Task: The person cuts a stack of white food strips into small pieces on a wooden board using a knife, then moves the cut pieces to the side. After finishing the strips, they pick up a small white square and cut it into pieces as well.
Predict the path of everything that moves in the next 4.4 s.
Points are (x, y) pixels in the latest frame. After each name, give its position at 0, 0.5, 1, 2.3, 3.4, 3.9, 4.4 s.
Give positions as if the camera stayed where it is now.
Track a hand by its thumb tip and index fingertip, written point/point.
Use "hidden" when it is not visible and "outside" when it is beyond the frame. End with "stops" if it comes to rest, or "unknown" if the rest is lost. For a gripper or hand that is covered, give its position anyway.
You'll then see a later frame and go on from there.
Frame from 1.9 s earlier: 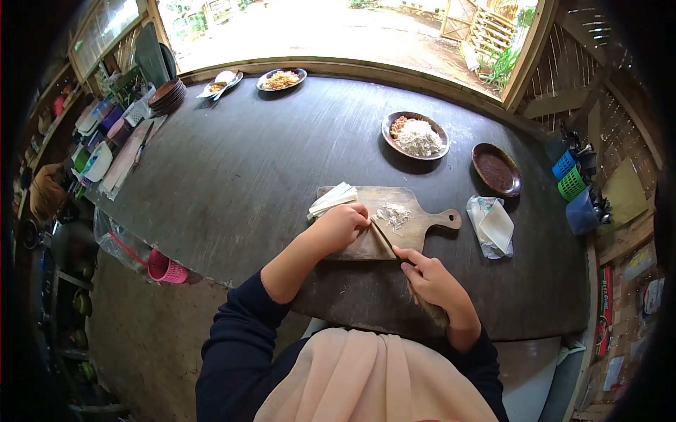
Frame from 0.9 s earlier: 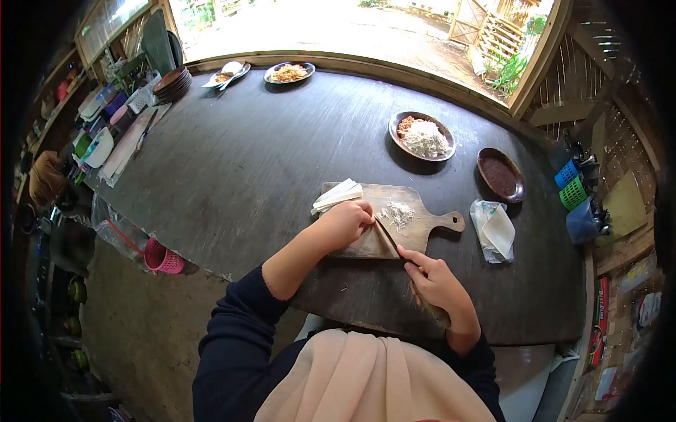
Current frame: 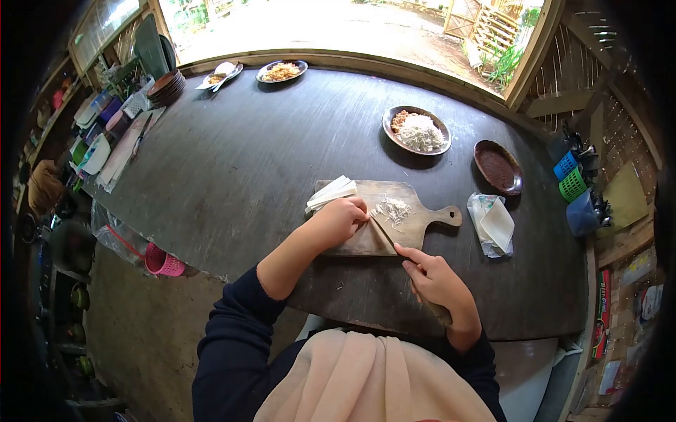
kitchen knife with wooden handle: (406, 263) (404, 262) (407, 261) (407, 260) (412, 253) (414, 251) (429, 224)
left hand: (364, 221)/(366, 221) (363, 223)/(367, 220) (363, 223)/(367, 220) (364, 222)/(367, 221) (365, 225)/(372, 221) (366, 223)/(373, 220) (374, 204)/(383, 201)
right hand: (406, 266)/(394, 248) (402, 262)/(390, 243) (407, 265)/(395, 249) (403, 261)/(392, 244) (412, 251)/(403, 232) (413, 253)/(402, 233) (424, 226)/(412, 219)

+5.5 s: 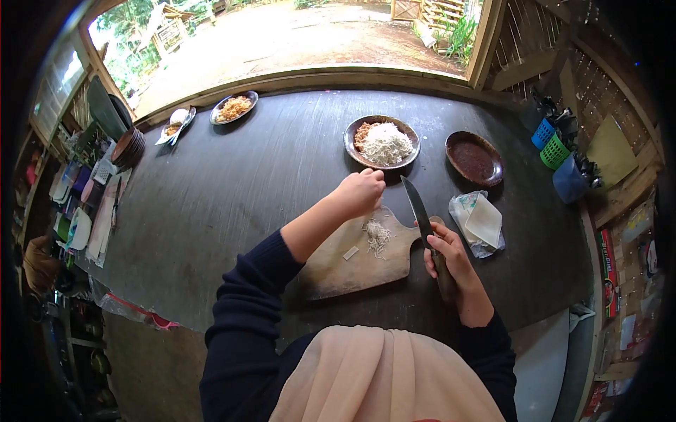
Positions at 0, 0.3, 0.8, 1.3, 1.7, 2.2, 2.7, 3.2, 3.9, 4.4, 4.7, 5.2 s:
kitchen knife with wooden handle: (430, 238) (410, 259) (398, 279) stops
left hand: (376, 201)/(372, 198) (365, 224)/(365, 216) (347, 264)/(356, 255) stops
right hand: (428, 237)/(418, 227) (407, 257)/(398, 237) (398, 286)/(384, 261) (400, 294)/(387, 272) stops

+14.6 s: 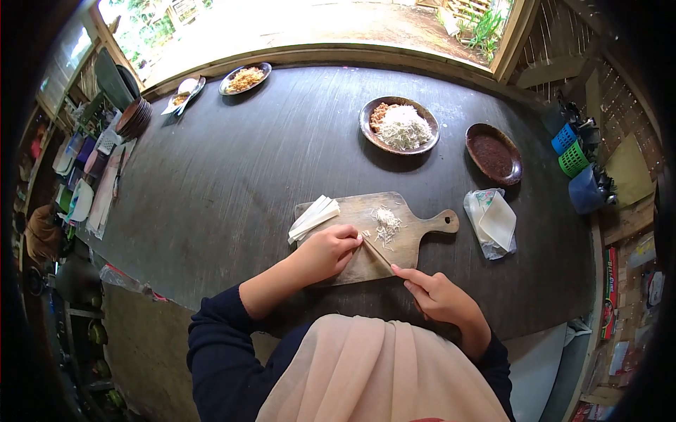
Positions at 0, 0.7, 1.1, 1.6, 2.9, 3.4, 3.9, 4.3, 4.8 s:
kitchen knife with wooden handle: (402, 275) (403, 274) (402, 275) (405, 277) (402, 276) (420, 261) (435, 245) (426, 234) (405, 212)
left hand: (352, 251)/(361, 244) (352, 252)/(360, 244) (352, 254)/(360, 244) (351, 253)/(361, 243) (354, 252)/(360, 244) (362, 246)/(355, 248) (358, 253)/(361, 244) (355, 258)/(357, 241) (342, 260)/(339, 240)
right hand: (408, 286)/(392, 268) (408, 285)/(392, 269) (407, 284)/(391, 268) (412, 287)/(396, 271) (406, 285)/(392, 268) (416, 272)/(410, 260) (437, 254)/(431, 247) (421, 238)/(418, 234) (399, 216)/(397, 215)

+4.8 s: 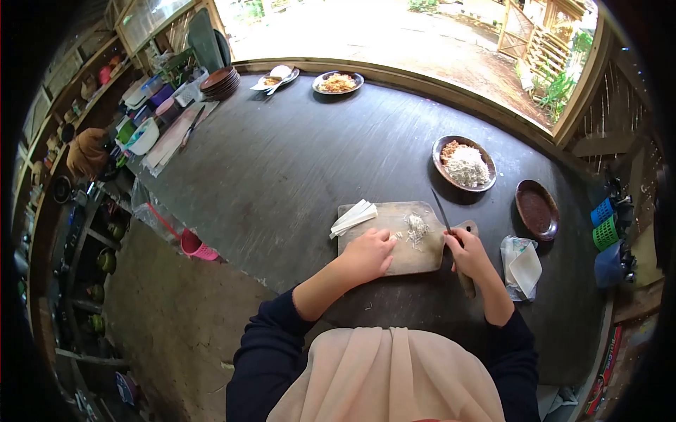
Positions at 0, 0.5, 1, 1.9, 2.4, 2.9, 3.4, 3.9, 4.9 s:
kitchen knife with wooden handle: (452, 236) (450, 239) (447, 235) (433, 267) stops
left hand: (389, 260)/(391, 244) (395, 253)/(393, 242) (365, 203)/(357, 193) (388, 250)/(393, 246) (390, 246)/(393, 242) stops
right hand: (447, 238)/(444, 237) (446, 238)/(440, 239) (443, 233)/(436, 233) (441, 277)/(426, 261) stops

